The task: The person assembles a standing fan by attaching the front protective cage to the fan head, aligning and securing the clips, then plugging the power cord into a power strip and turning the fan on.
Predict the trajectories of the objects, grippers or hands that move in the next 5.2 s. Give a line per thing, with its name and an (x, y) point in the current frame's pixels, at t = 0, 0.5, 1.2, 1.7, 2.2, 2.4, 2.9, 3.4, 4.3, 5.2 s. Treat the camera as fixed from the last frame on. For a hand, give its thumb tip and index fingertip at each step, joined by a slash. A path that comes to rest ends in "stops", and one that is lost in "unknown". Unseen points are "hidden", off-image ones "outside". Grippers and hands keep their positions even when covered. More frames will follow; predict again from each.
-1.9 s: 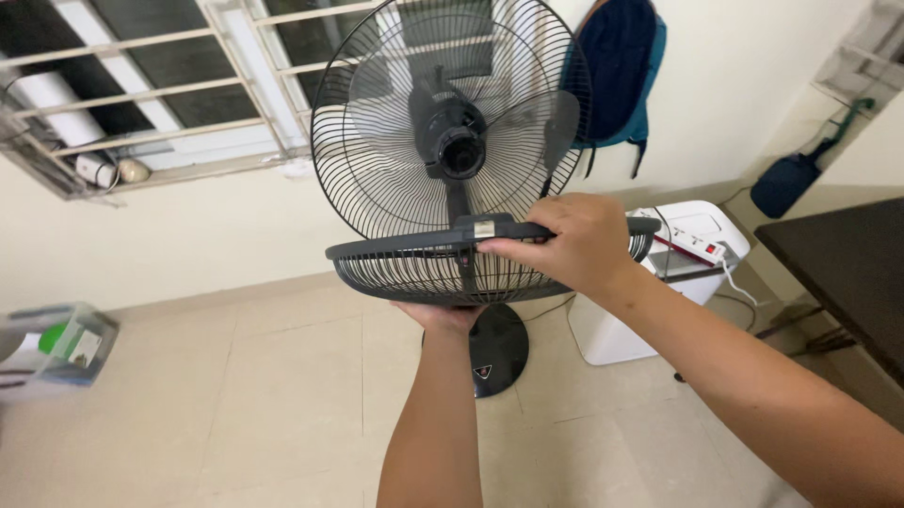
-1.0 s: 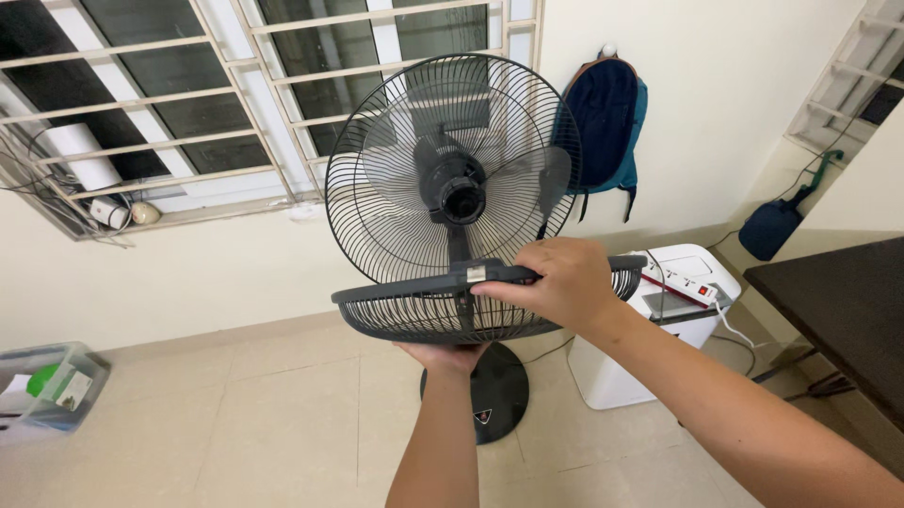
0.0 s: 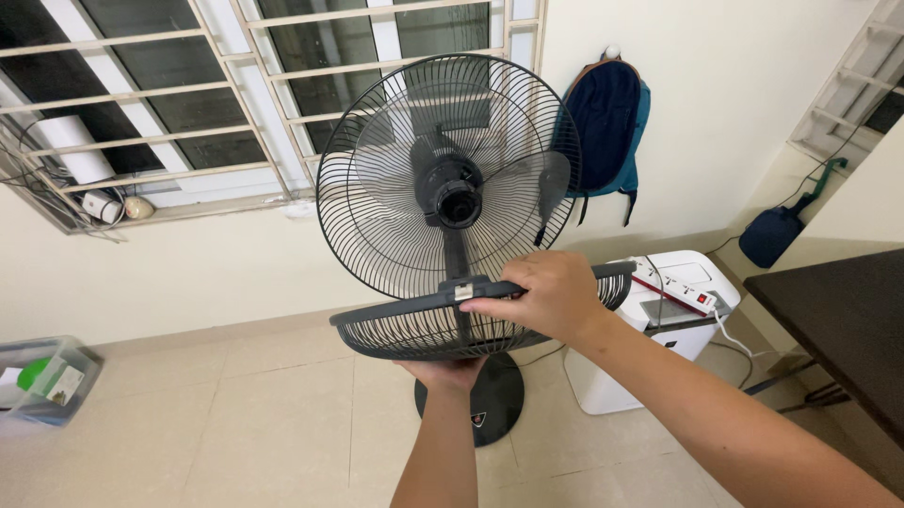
black wire front fan cage: (477, 320) (478, 315) (480, 319) (485, 321) (485, 314) (483, 299) (485, 256) (475, 236) (494, 240) (486, 233)
left hand: (380, 347)/(434, 298) (379, 343)/(438, 290) (378, 340)/(439, 289) (378, 352)/(440, 297) (379, 354)/(438, 299) (381, 357)/(448, 321) (380, 329)/(431, 298) (346, 225)/(305, 240) (449, 170)/(424, 169) (454, 150)/(417, 171)
right hand: (467, 311)/(517, 296) (467, 307)/(516, 290) (471, 313)/(518, 293) (475, 315)/(526, 292) (476, 305)/(524, 280) (477, 287)/(520, 261) (469, 200)/(511, 177) (479, 147)/(516, 150) (474, 161)/(506, 143) (476, 150)/(510, 143)

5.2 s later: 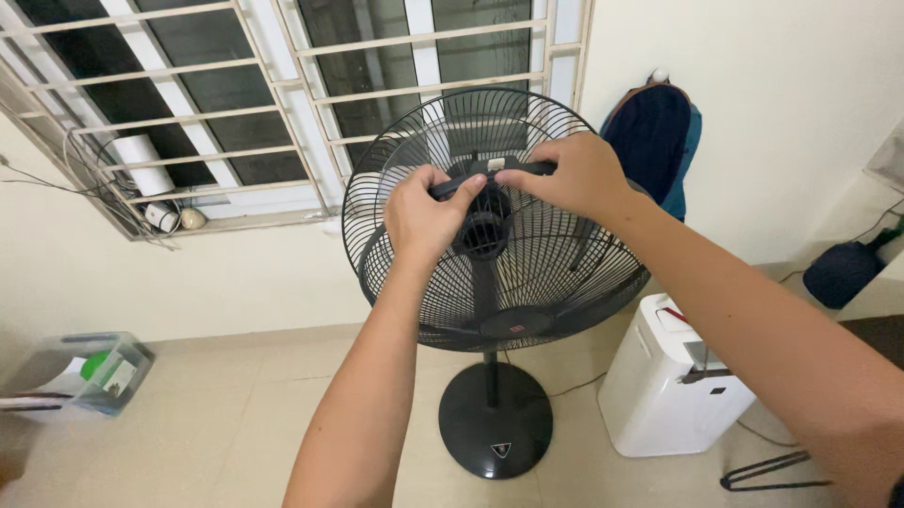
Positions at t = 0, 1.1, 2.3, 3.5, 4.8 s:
black wire front fan cage: (508, 268) (496, 274) (492, 260) (494, 247) (499, 247)
left hand: (480, 184)/(442, 202) (472, 186)/(436, 204) (458, 159)/(425, 181) (460, 129)/(426, 149) (457, 141)/(426, 162)
right hand: (502, 184)/(539, 177) (538, 183)/(574, 194) (529, 153)/(566, 167) (529, 124)/(558, 133) (526, 129)/(556, 141)

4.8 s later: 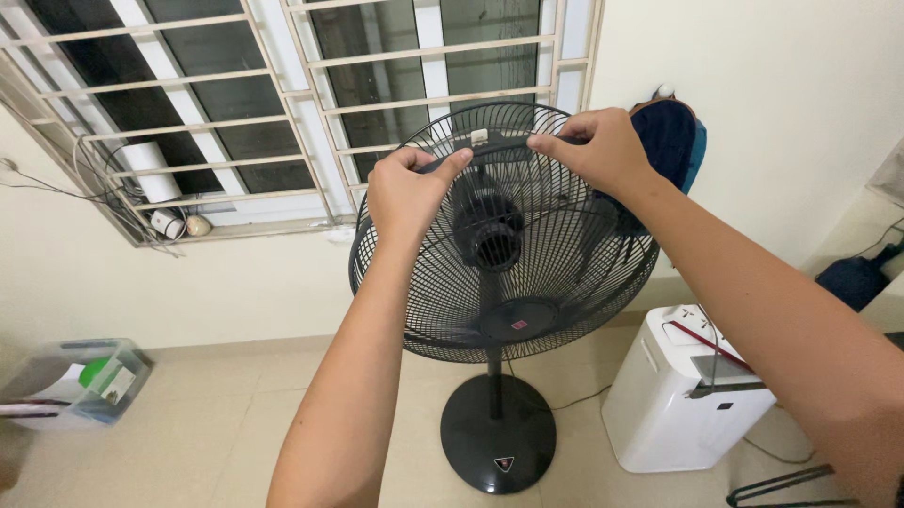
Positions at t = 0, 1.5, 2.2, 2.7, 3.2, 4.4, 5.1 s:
black wire front fan cage: (507, 264) (503, 244) stops
left hand: (466, 158)/(435, 178) (457, 130)/(436, 139) (459, 110)/(437, 124) (460, 108)/(439, 125) (460, 109)/(435, 124) (457, 107)/(436, 113) (455, 114)/(433, 116)
right hand: (535, 146)/(565, 157) (521, 115)/(548, 131) (518, 101)/(541, 114) (534, 99)/(544, 90) (597, 127)/(593, 117) (604, 137)/(601, 131) (600, 142)/(608, 159)

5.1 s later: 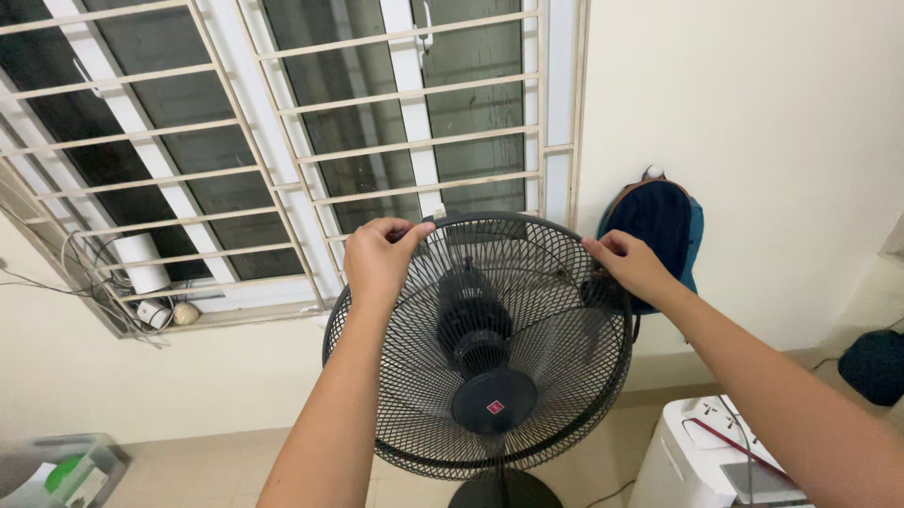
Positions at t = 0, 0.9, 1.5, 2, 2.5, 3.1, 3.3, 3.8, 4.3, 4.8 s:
left hand: (430, 229)/(408, 230) (427, 223)/(413, 226) (408, 245)/(396, 240) (343, 294)/(341, 284) (342, 286)/(346, 278) (348, 284)/(347, 280) (349, 286)/(350, 281) (345, 300)/(344, 296) (331, 331)/(333, 316) (333, 337)/(334, 330)
right hand: (587, 245)/(597, 259) (581, 241)/(593, 258) (588, 242)/(601, 261) (587, 241)/(599, 260) (592, 242)/(603, 262) (593, 245)/(604, 266) (593, 246)/(606, 266) (595, 245)/(606, 267) (619, 270)/(614, 274) (634, 288)/(624, 286)

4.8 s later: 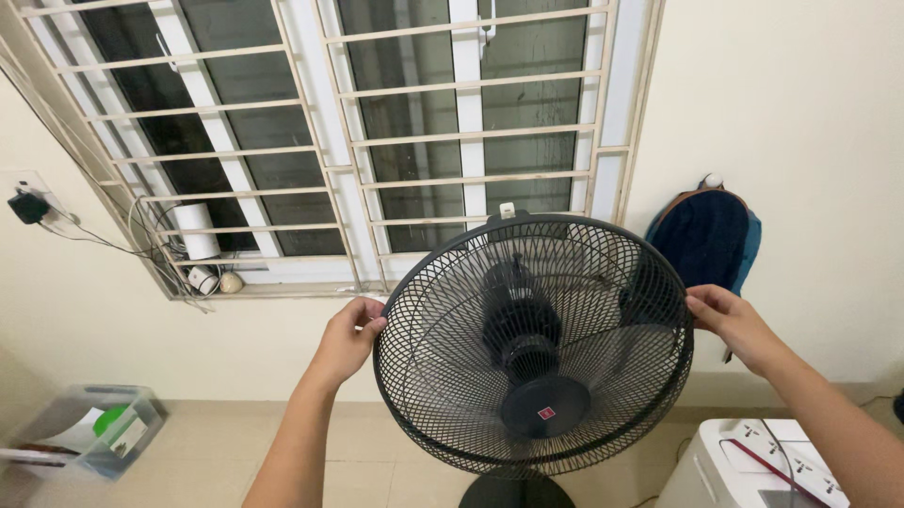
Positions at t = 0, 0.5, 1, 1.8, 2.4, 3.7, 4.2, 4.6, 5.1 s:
left hand: (383, 320)/(384, 313) (379, 319)/(383, 312) (371, 351)/(376, 345) (370, 363)/(375, 362) (371, 366)/(385, 367) (367, 376)/(392, 374) (374, 422)/(412, 404) (385, 419)/(408, 408) (382, 418)/(409, 409)
right hand: (692, 299)/(681, 296) (694, 302)/(674, 301) (704, 341)/(685, 334) (701, 355)/(678, 348) (687, 365)/(661, 351) (688, 363)/(651, 370) (676, 375)/(633, 373) (680, 384)/(637, 385) (674, 388)/(634, 388)

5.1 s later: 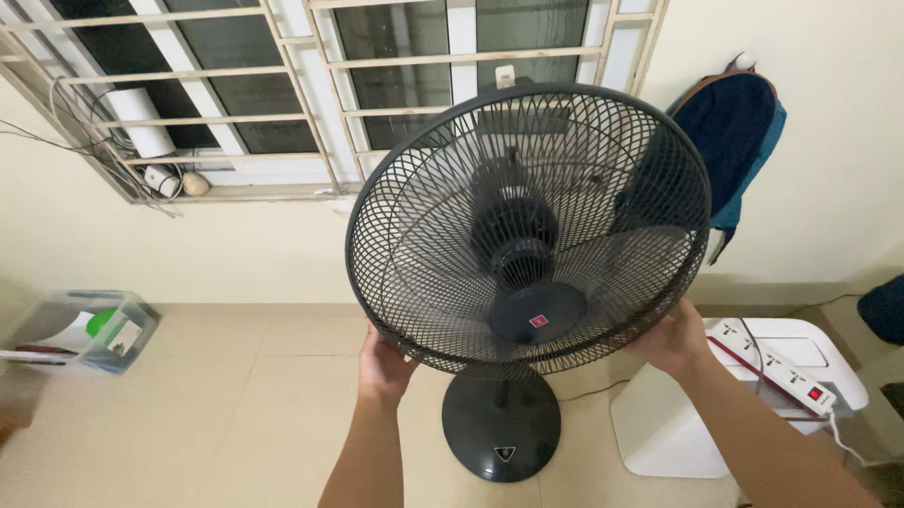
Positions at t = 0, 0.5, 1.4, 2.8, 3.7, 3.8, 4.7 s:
black wire front fan cage: (530, 246) (527, 245) (530, 247) (534, 228) (531, 229) (534, 229) (534, 238)
left hand: (367, 320)/(394, 311) (384, 334)/(419, 322) (431, 360)/(460, 341) (453, 361)/(483, 340) (455, 352)/(479, 328) (447, 350)/(475, 328) (367, 314)/(385, 303)
right hand: (671, 285)/(627, 285) (655, 298)/(611, 293) (618, 323)/(582, 314) (606, 337)/(559, 325) (604, 344)/(561, 332) (609, 338)/(565, 324) (675, 288)/(646, 274)

